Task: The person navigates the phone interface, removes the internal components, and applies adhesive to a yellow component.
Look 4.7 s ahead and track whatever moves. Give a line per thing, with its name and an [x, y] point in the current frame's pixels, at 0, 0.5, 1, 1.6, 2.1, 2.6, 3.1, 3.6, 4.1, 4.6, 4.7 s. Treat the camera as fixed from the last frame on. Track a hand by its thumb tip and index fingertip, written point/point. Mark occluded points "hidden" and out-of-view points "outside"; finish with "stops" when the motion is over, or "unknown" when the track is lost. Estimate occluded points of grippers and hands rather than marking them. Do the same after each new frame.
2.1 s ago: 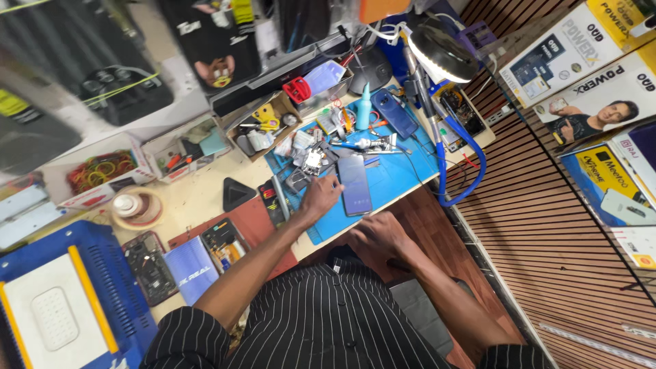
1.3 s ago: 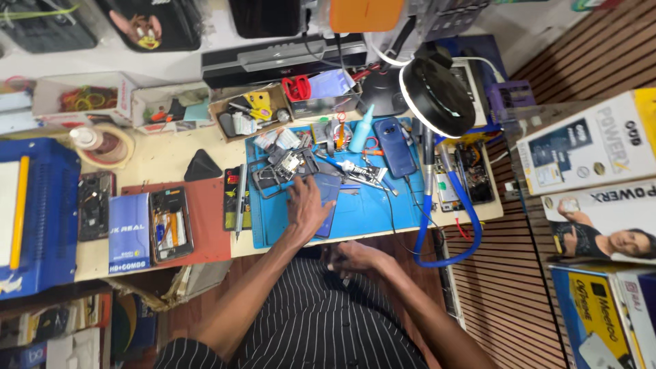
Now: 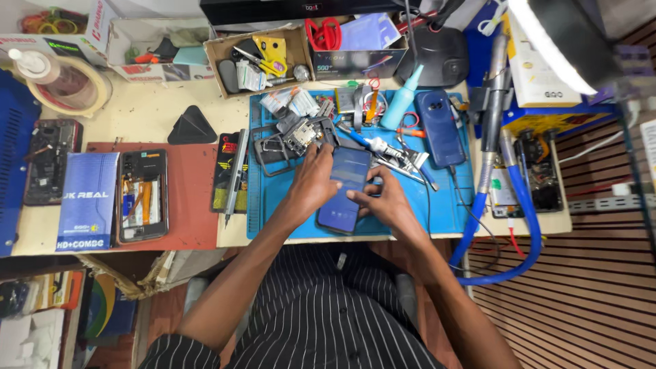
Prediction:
smartphone with JK REAL screen film: [344, 189] [364, 186] [370, 146] [368, 153] [359, 164] [354, 173] [349, 179] [346, 181] stops
left hand: [342, 184]/[330, 144] [363, 143]/[376, 146] [359, 100]/[371, 104] [353, 117]/[366, 115] [348, 124]/[365, 120] [328, 131]/[362, 128] [307, 135]/[360, 132] [303, 133]/[359, 134] [297, 133]/[346, 128] stops
right hand: [349, 193]/[362, 179] [375, 160]/[380, 143] [368, 108]/[375, 100] [376, 109]/[374, 116] [373, 116]/[371, 124] [374, 124]/[366, 136] [370, 137]/[366, 136] [376, 127]/[369, 128] [357, 174]/[349, 173] [366, 175]/[355, 173] [362, 180]/[352, 178]

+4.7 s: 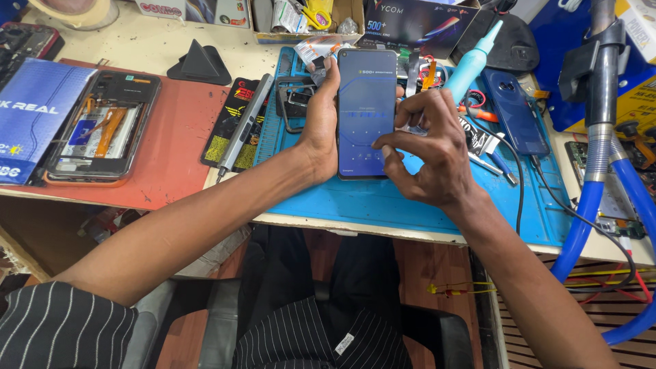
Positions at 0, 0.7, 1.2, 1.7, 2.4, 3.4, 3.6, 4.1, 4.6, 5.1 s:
left hand: [326, 56]/[395, 85] [322, 57]/[391, 82] [329, 56]/[393, 83] [325, 53]/[392, 74] [330, 54]/[397, 85] [317, 55]/[407, 93] [324, 55]/[406, 91] [324, 52]/[389, 79] [320, 56]/[392, 75] [323, 53]/[386, 76]
right hand: [391, 154]/[379, 143] [396, 155]/[390, 147] [387, 165]/[375, 155] [393, 144]/[375, 135] [408, 108]/[399, 97] [426, 99]/[421, 91] [428, 96]/[415, 91] [385, 141]/[373, 130] [373, 184]/[358, 175] [386, 137]/[371, 122]

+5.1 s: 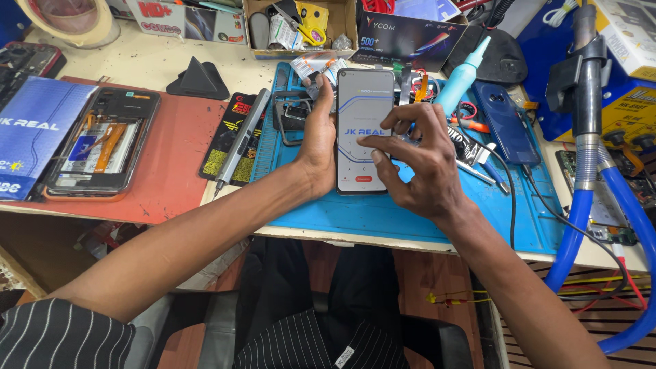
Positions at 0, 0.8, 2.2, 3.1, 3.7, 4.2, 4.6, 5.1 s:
left hand: [316, 77]/[377, 96] [318, 76]/[387, 99] [314, 76]/[383, 99] [315, 77]/[381, 95] [314, 76]/[381, 94] [316, 76]/[382, 97] [316, 73]/[385, 96] [331, 77]/[396, 94]
right hand: [378, 155]/[363, 142] [395, 150]/[382, 143] [396, 155]/[382, 150] [393, 165]/[379, 155] [382, 169]/[365, 160] [379, 176]/[368, 170] [390, 172]/[382, 168] [393, 125]/[390, 99]

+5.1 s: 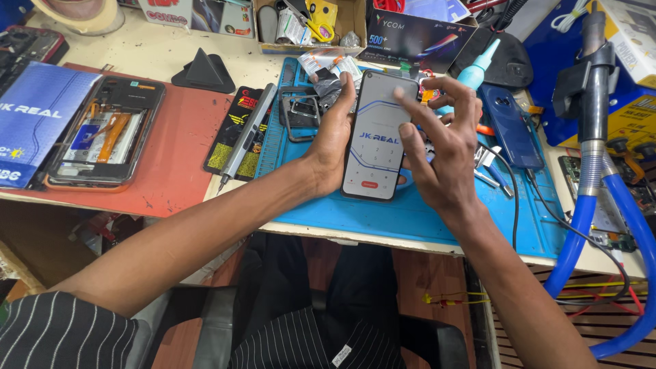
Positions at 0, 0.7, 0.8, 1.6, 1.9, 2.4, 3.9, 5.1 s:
left hand: [340, 75]/[404, 94] [329, 75]/[395, 98] [330, 74]/[396, 98] [335, 73]/[396, 98] [333, 73]/[399, 100] [333, 72]/[396, 93] [338, 74]/[411, 109] [341, 74]/[411, 105]
right hand: [401, 125]/[398, 99] [372, 195]/[360, 175] [366, 205]/[356, 182] [382, 179]/[370, 159] [370, 199]/[360, 175] [389, 146]/[381, 130] [425, 108]/[411, 99] [413, 117]/[414, 84]

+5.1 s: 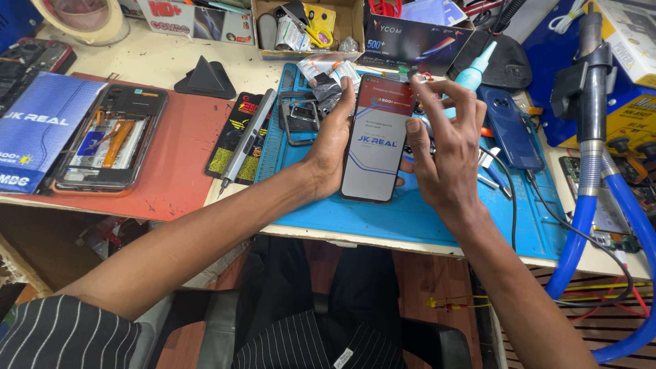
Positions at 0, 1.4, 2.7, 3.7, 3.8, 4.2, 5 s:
right hand: [411, 120]/[412, 88] [399, 127]/[403, 86] [409, 139]/[391, 132] [406, 129]/[408, 87] [405, 135]/[396, 104] [407, 129]/[404, 92] [388, 138]/[388, 105]

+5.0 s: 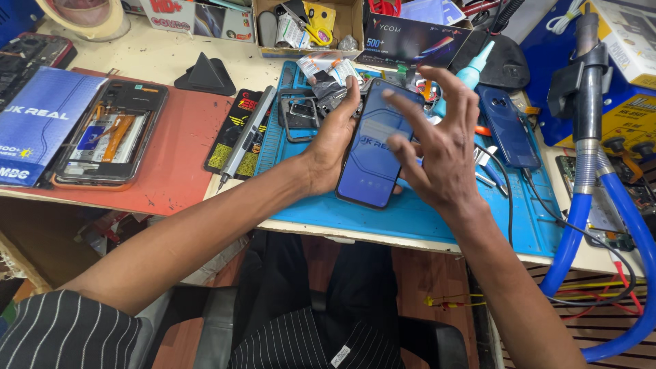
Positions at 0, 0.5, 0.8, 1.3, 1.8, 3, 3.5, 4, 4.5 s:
smartphone with JK REAL screen film: [379, 144] [379, 144] [375, 140] [374, 140] [374, 138] [373, 131] [367, 125] stops
left hand: [347, 75]/[409, 108] [348, 80]/[405, 116] [339, 76]/[399, 108] [341, 73]/[403, 98] [336, 74]/[408, 110] [327, 76]/[401, 101] [321, 70]/[393, 95] stops
right hand: [389, 133]/[390, 101] [397, 127]/[393, 98] [365, 239]/[352, 199] [390, 195]/[371, 180] [417, 136]/[390, 128] [402, 138]/[389, 128] [392, 176]/[384, 148] [374, 221]/[358, 187] [376, 203]/[356, 174]

